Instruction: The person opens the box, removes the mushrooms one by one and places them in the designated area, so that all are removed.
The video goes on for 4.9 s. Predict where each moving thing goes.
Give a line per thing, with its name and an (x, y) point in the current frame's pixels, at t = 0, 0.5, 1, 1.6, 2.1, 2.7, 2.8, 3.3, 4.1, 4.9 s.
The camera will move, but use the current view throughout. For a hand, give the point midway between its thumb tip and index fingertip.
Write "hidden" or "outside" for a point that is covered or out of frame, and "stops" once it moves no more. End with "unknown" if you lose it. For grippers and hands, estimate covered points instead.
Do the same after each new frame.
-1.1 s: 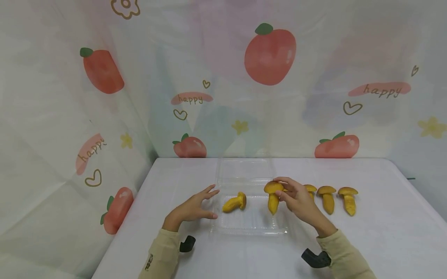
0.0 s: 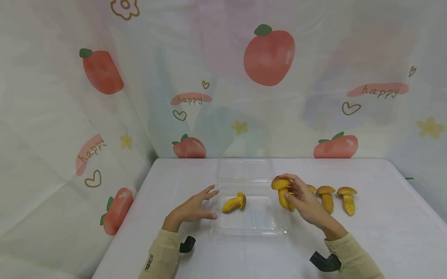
yellow mushroom with brown cap: (282, 191) (291, 192) (304, 189) (322, 185) (333, 182) (346, 182) (348, 182) (365, 184) (368, 197) (370, 198)
right hand: (287, 185) (296, 187) (310, 184) (327, 179) (338, 176) (352, 175) (353, 176) (370, 179) (377, 193) (378, 194)

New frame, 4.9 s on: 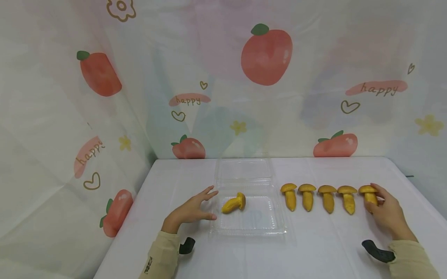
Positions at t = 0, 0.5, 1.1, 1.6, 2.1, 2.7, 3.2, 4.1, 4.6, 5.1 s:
right hand: (378, 192) (378, 191) (380, 188) (384, 183) (365, 178) (339, 178) (318, 184) (284, 192) (264, 195) (249, 200)

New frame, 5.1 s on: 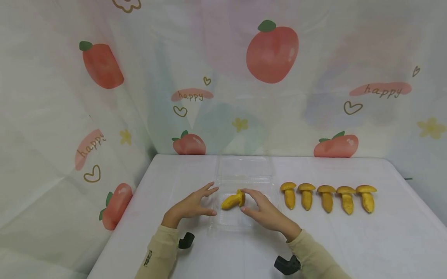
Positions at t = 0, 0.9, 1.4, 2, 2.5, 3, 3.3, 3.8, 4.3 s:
yellow mushroom with brown cap: (235, 200) (239, 196) (250, 192) (260, 187) (266, 187) (276, 185) (283, 180) (293, 177) (306, 177)
right hand: (249, 198) (247, 195) (258, 192) (269, 180) (270, 182) (280, 180) (291, 174) (301, 174) (312, 174)

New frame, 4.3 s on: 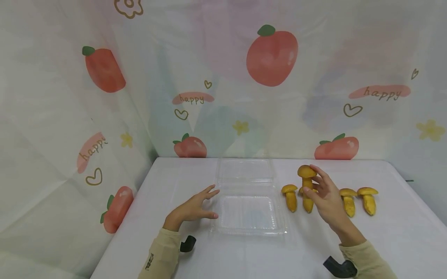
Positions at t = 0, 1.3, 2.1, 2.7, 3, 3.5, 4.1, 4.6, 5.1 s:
yellow mushroom with brown cap: (307, 179) (352, 177) (378, 181) (396, 187) (398, 190) (398, 196) (396, 202) (393, 202) (391, 203)
right hand: (313, 176) (357, 172) (381, 177) (399, 182) (404, 186) (405, 191) (404, 198) (401, 200) (400, 201)

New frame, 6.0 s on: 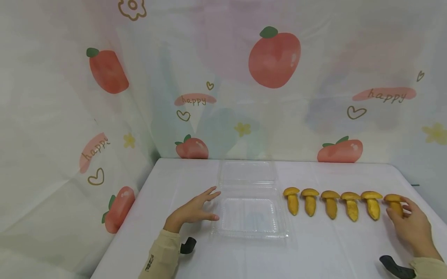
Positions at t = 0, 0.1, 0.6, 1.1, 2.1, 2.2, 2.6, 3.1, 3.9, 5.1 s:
right hand: (404, 202) (404, 202) (408, 202) (413, 196) (386, 184) (381, 184) (363, 183) (340, 189) (318, 197) (303, 202)

